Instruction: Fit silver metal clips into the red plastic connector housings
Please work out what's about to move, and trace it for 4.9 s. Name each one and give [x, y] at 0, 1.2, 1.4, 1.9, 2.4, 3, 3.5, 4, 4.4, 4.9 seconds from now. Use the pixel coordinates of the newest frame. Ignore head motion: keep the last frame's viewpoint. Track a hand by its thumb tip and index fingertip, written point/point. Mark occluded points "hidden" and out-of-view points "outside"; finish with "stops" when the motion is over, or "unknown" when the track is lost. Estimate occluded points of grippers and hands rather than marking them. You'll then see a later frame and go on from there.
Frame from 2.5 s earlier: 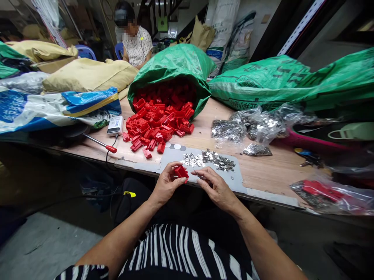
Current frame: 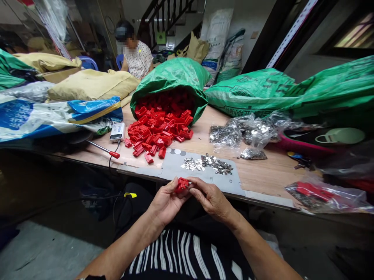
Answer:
red plastic connector housing: [162, 152] [162, 152] [162, 152] [161, 152] [170, 188] [178, 191] [177, 190] [176, 189] [176, 183] [178, 177]
small yellow-handled screwdriver: hidden hidden hidden hidden [179, 184] hidden hidden hidden hidden [203, 177]
silver metal clip: hidden hidden hidden hidden hidden hidden hidden hidden [213, 171] [192, 177]
left hand: [177, 177]/[183, 179] [169, 199]/[170, 192] [169, 198]/[170, 192] [173, 196]/[172, 191] [171, 191]/[173, 181] [180, 195]/[180, 187] [180, 193]/[179, 187] [179, 192]/[177, 186] [178, 184]/[175, 177] [183, 182]/[179, 172]
right hand: [191, 190]/[184, 180] [192, 179]/[185, 178] [183, 171]/[180, 171] [162, 156]/[163, 156] [172, 188]/[177, 194] [209, 164]/[206, 163] [210, 165]/[208, 164] [218, 169]/[216, 170] [216, 171]/[215, 173] [196, 177]/[195, 178]

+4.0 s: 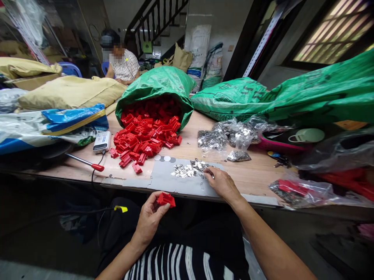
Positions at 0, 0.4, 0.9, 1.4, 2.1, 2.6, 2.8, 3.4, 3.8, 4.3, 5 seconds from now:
red plastic connector housing: [166, 200] [165, 194] [166, 187] [168, 191] [167, 193] [169, 196] [169, 198] [171, 201] [168, 198] [165, 194] [166, 191]
small yellow-handled screwdriver: hidden hidden [193, 184] [186, 187] [189, 186] [186, 189] [187, 191] [187, 195] [191, 196] [194, 186] [197, 174]
silver metal clip: hidden [202, 176] [181, 185] [175, 186] [176, 187] hidden hidden hidden hidden hidden hidden
left hand: [169, 203]/[167, 196] [168, 194]/[164, 187] [173, 192]/[168, 181] [173, 195]/[171, 182] [173, 197]/[172, 184] [176, 201]/[176, 186] [177, 203]/[176, 189] [179, 208]/[177, 194] [174, 203]/[171, 192] [172, 198]/[168, 188] [172, 193]/[168, 184]
right hand: [207, 174]/[205, 175] [205, 176]/[204, 178] [185, 185]/[185, 186] [179, 186]/[176, 190] [177, 187]/[180, 186] [175, 192]/[182, 190] [176, 193]/[180, 189] [178, 200]/[180, 194] [181, 197]/[182, 193] [192, 175]/[190, 175] [192, 175]/[189, 175]

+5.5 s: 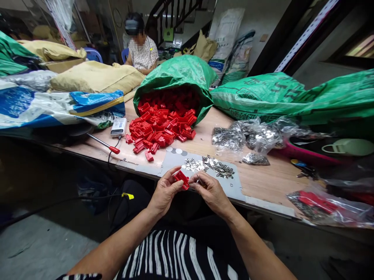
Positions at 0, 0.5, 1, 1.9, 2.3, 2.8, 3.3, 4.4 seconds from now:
small yellow-handled screwdriver: [198, 182] hidden hidden [186, 180] hidden hidden hidden hidden
left hand: [184, 181]/[182, 167] [186, 183]/[185, 169] [185, 182]/[184, 171] [184, 180]/[187, 170] [185, 180]/[187, 171] [183, 175]/[179, 180] [179, 176]/[183, 180] [175, 190]/[172, 182]
right hand: [190, 182]/[189, 185] [191, 190]/[191, 187] [196, 181]/[190, 177] [190, 182]/[187, 181] [189, 181]/[186, 181] [193, 187]/[186, 176] [191, 190]/[183, 181] [164, 174]/[159, 167]

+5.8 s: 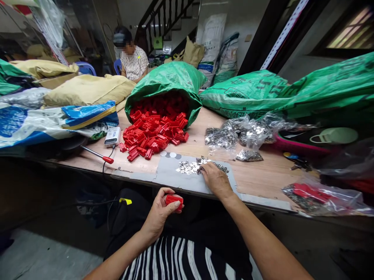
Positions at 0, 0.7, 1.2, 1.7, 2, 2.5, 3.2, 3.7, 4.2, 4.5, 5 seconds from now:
red plastic connector housing: [174, 202] [175, 192] [177, 190] [178, 197] [179, 197] [181, 198] [182, 201] [184, 195] [182, 196] [180, 193] [175, 190]
small yellow-handled screwdriver: hidden [206, 182] [203, 183] [196, 191] [195, 191] [195, 191] [194, 190] [200, 191] [197, 194] [197, 193] [197, 184]
silver metal clip: hidden [197, 181] [188, 184] [184, 189] [184, 190] [185, 191] hidden hidden hidden hidden hidden
left hand: [179, 201]/[173, 194] [181, 200]/[171, 185] [175, 188]/[179, 177] [176, 189]/[185, 188] [177, 190]/[186, 190] [178, 191]/[186, 192] [180, 192]/[185, 182] [188, 201]/[186, 188] [185, 202]/[185, 191] [179, 197]/[179, 187] [173, 190]/[173, 179]
right hand: [202, 170]/[200, 168] [196, 181]/[196, 178] [191, 182]/[190, 183] [186, 190]/[183, 191] [186, 190]/[183, 193] [186, 193]/[184, 196] [185, 193]/[190, 192] [189, 191]/[194, 192] [188, 195]/[188, 188] [187, 193]/[186, 187] [190, 170]/[189, 171]

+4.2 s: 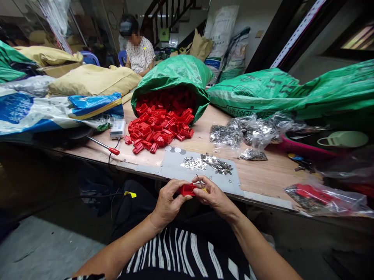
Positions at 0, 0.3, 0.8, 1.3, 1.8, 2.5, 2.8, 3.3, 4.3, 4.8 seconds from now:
red plastic connector housing: [188, 190] [184, 186] [179, 183] [179, 180] [180, 181] [179, 179] [178, 175] [178, 175] [179, 176] [177, 178]
small yellow-handled screwdriver: [203, 188] [203, 187] [203, 179] [202, 172] [199, 175] [194, 179] [193, 181] [187, 180] [189, 180] [191, 180]
silver metal clip: hidden hidden [192, 166] [191, 172] [187, 184] hidden hidden hidden hidden hidden
left hand: [191, 195]/[191, 184] [185, 190]/[185, 181] [179, 184]/[179, 173] [180, 179]/[180, 169] [181, 179]/[180, 170] [184, 183]/[182, 171] [183, 180]/[182, 171] [184, 180]/[183, 171] [185, 181]/[185, 172] [183, 183]/[181, 174]
right hand: [195, 188]/[194, 182] [194, 187]/[191, 181] [195, 166]/[193, 167] [192, 172]/[192, 173] [187, 187]/[186, 189] [195, 179]/[188, 176] [192, 181]/[188, 178] [190, 181]/[186, 180] [188, 179]/[185, 181] [191, 181]/[188, 180]

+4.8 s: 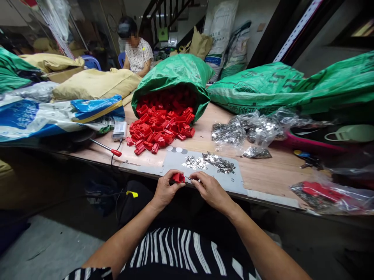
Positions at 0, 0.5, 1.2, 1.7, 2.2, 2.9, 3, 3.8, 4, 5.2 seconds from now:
red plastic connector housing: [178, 178] [177, 181] [179, 184] [180, 185] [180, 189] hidden hidden hidden hidden hidden
red plastic connector housing: [155, 148] [155, 148] [155, 148] [155, 148] [155, 148] [155, 148] [155, 148] [161, 165] [174, 189] [181, 194]
small yellow-handled screwdriver: [192, 180] [189, 187] hidden hidden hidden hidden hidden hidden [185, 180] hidden
left hand: [185, 183]/[182, 174] [178, 175]/[176, 177] [176, 176]/[181, 178] [177, 177]/[182, 179] [176, 181]/[180, 183] [172, 192]/[173, 190] [172, 191]/[172, 190] [169, 182]/[177, 184] [164, 180]/[179, 186] [178, 190]/[181, 185]
right hand: [193, 181]/[189, 181] [189, 185]/[182, 175] [189, 185]/[181, 181] [188, 185]/[182, 184] [187, 185]/[181, 182] [163, 164]/[160, 160] [158, 161]/[156, 153] [162, 163]/[164, 162] [181, 183]/[179, 183] [212, 165]/[211, 166]

